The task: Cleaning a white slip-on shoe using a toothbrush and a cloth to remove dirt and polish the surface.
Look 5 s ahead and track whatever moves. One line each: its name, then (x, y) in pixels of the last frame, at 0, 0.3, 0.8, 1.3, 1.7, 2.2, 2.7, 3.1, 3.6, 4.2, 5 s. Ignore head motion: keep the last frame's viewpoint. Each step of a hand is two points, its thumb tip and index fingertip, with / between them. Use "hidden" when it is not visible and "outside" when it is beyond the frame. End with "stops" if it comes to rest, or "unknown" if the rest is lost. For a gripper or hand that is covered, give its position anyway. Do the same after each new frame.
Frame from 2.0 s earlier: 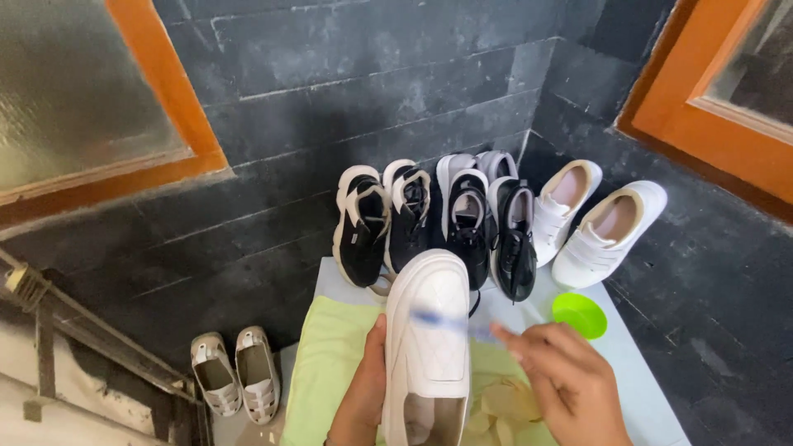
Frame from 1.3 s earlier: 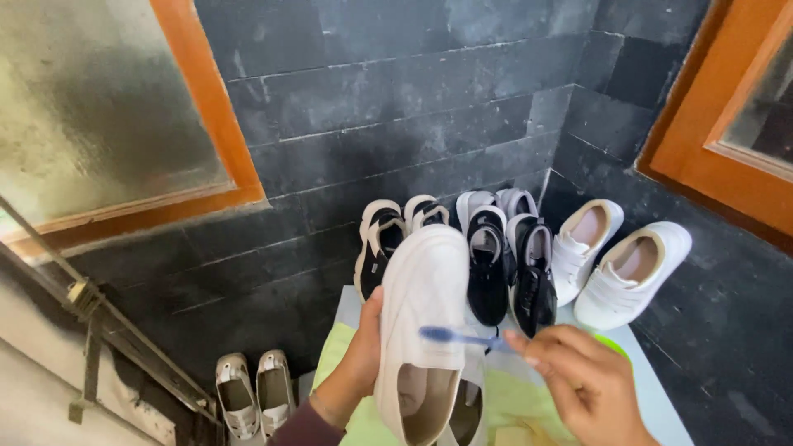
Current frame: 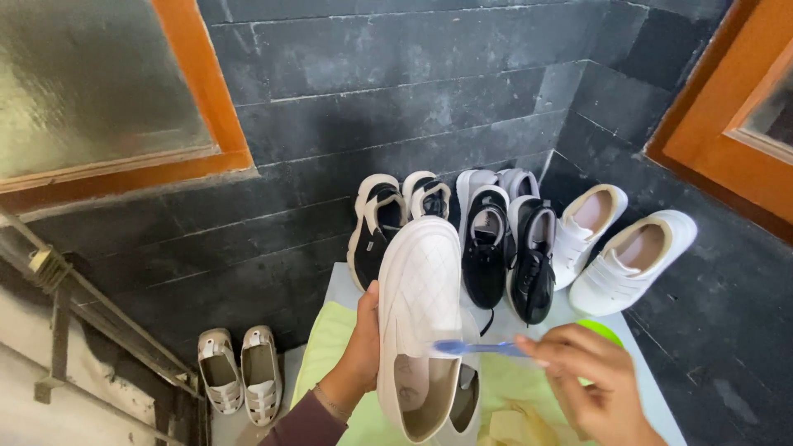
white slip-on shoe: (420, 328) (418, 329) (439, 344) (434, 350) (437, 348) (435, 344) (434, 339) (430, 337) (429, 330) (425, 330) (438, 352)
blue toothbrush: (493, 349) (494, 350) (487, 347) (515, 313) (510, 314) (507, 301) (481, 335) (508, 308) (461, 362) (479, 344) (511, 314)
left hand: (370, 290)/(397, 283) (373, 292)/(402, 282) (395, 302)/(417, 299) (398, 307)/(413, 305) (397, 305)/(413, 304) (399, 307)/(417, 306) (403, 306)/(418, 317) (406, 306)/(420, 324) (407, 302)/(415, 328) (401, 298)/(416, 323) (398, 310)/(412, 306)
right hand: (551, 376)/(520, 346) (552, 372)/(521, 344) (547, 373)/(515, 345) (571, 361)/(548, 339) (557, 364)/(538, 350) (554, 358)/(532, 329) (545, 372)/(517, 346) (555, 360)/(533, 336) (528, 388)/(494, 363) (542, 384)/(503, 358) (556, 359)/(544, 340)

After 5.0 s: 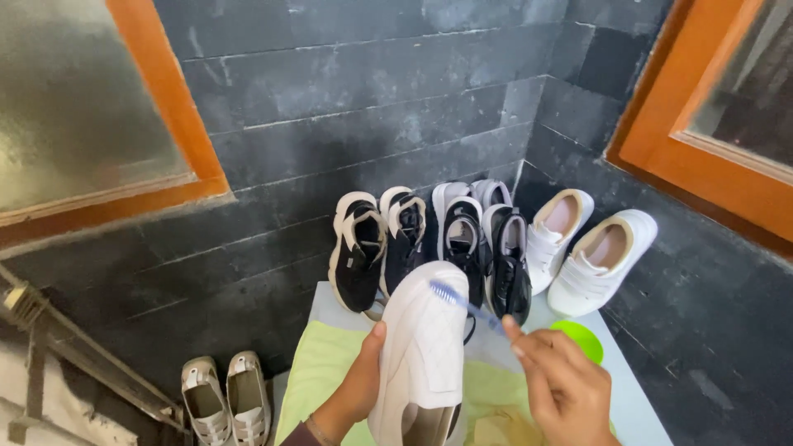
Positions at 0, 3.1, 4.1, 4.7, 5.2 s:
white slip-on shoe: (420, 359) (374, 336) (392, 348) (388, 339) (394, 342)
blue toothbrush: (483, 316) (463, 358) (436, 383) (461, 343) (442, 367)
left hand: (378, 320)/(394, 316) (398, 434)/(403, 389) (346, 307)/(384, 301) (345, 302)/(370, 294) (352, 303)/(372, 296)
right hand: (527, 356)/(515, 339) (487, 391)/(483, 376) (483, 392)/(469, 394) (499, 381)/(478, 366) (492, 392)/(469, 375)

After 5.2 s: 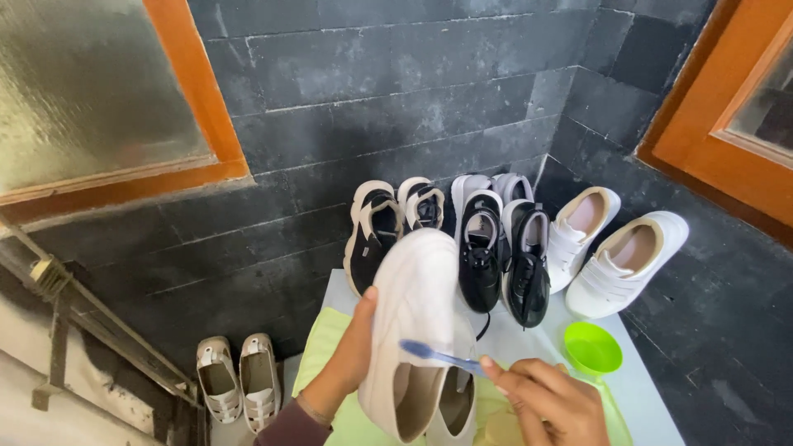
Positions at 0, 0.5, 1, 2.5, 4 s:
white slip-on shoe: (410, 334) (414, 334) (410, 337) (428, 351) (425, 337)
blue toothbrush: (460, 363) (463, 366) (489, 348) (475, 343) (505, 310)
left hand: (369, 293)/(388, 287) (369, 293)/(388, 287) (368, 296)/(390, 290) (389, 308)/(408, 305) (401, 318)/(404, 334)
right hand: (512, 391)/(488, 373) (522, 389)/(493, 373) (544, 380)/(516, 359) (533, 380)/(513, 368) (535, 362)/(525, 347)

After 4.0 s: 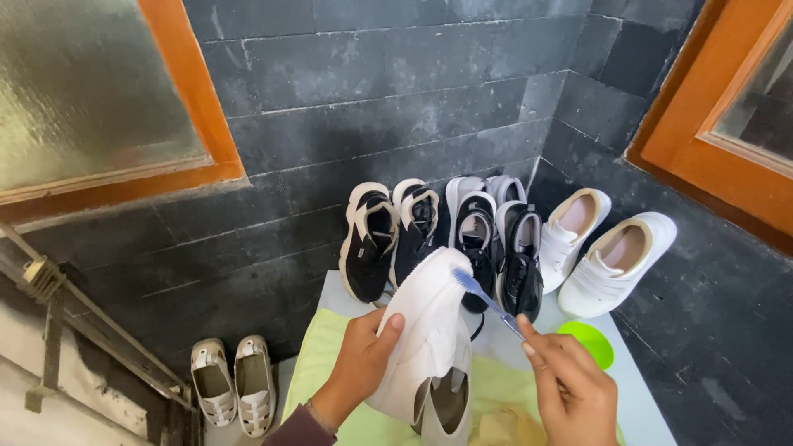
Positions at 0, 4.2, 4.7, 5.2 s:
white slip-on shoe: (421, 337) (387, 335) (395, 336) (385, 336)
blue toothbrush: (499, 310) (437, 351) (419, 386) (412, 421)
left hand: (397, 317)/(400, 334) (352, 381)/(415, 356) (368, 321)/(424, 338) (368, 328)/(420, 321)
right hand: (529, 361)/(519, 346) (465, 393)/(459, 376) (452, 420)/(451, 415) (442, 434)/(440, 430)

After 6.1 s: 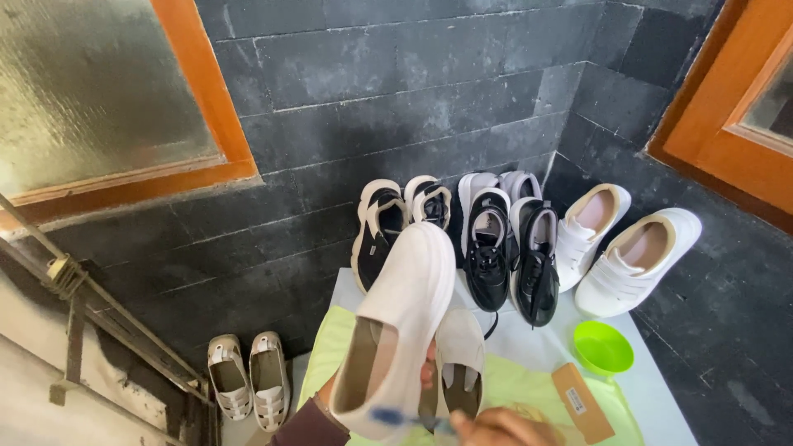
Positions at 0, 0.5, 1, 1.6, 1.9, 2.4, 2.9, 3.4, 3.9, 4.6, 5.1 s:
white slip-on shoe: (396, 327) (412, 334) (416, 338) (438, 347) (435, 344) (465, 344) (514, 350) (518, 333) (508, 315) (482, 308) (445, 308)
blue toothbrush: (430, 422) (478, 361) (486, 348) (505, 317) (503, 320) (520, 327) (652, 340) (632, 373) (644, 368) (640, 310) (517, 329)
left hand: (381, 351)/(419, 337) (368, 295)/(400, 286) (372, 301)/(400, 297) (408, 312)/(431, 305) (416, 314)/(424, 296) (453, 315)/(461, 299) (484, 317)/(501, 319) (499, 331)/(505, 320) (511, 336)/(498, 310) (500, 334)/(483, 307) (475, 341)/(433, 302)
right hand: (469, 423)/(479, 430) (520, 392)/(510, 388) (531, 386)/(515, 376) (542, 372)/(528, 361) (540, 365)/(527, 353) (564, 372)/(549, 348) (680, 367)/(669, 354) (661, 387)/(650, 382) (666, 379)/(658, 375) (659, 351)/(654, 328) (553, 384)/(544, 365)

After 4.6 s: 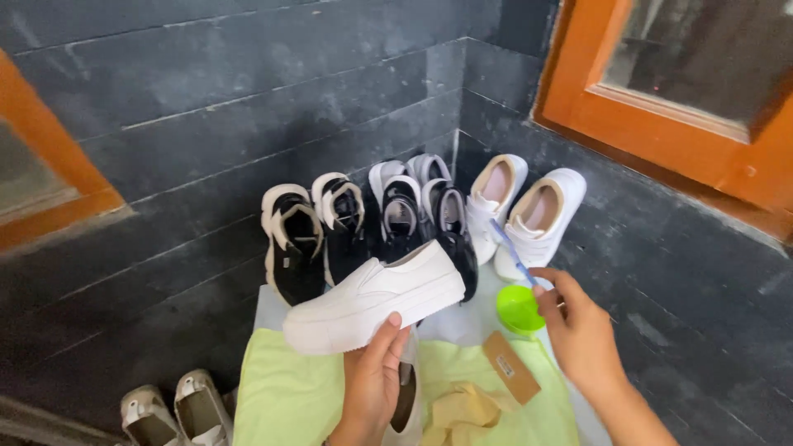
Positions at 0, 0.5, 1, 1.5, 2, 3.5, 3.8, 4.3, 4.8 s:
white slip-on shoe: (374, 300) (334, 310) (323, 309) (297, 309) (273, 331) (286, 338) (269, 328) (275, 329) (258, 325)
blue toothbrush: (520, 264) (408, 314) (433, 294) (396, 329) (393, 324) (394, 323) (404, 346) (388, 364) (393, 368)
left hand: (391, 323)/(379, 297) (364, 338)/(326, 306) (356, 341)/(329, 302) (331, 343)/(304, 304) (309, 365)/(281, 325) (312, 373)/(287, 338) (268, 362)/(271, 324) (270, 359)/(248, 317) (266, 356)/(231, 312)
right hand: (540, 299)/(535, 277) (447, 358)/(437, 343) (453, 346)/(446, 331) (430, 370)/(421, 359) (414, 376)/(408, 363) (422, 368)/(416, 352) (443, 373)/(428, 360) (426, 386)/(412, 377) (434, 390)/(418, 380)

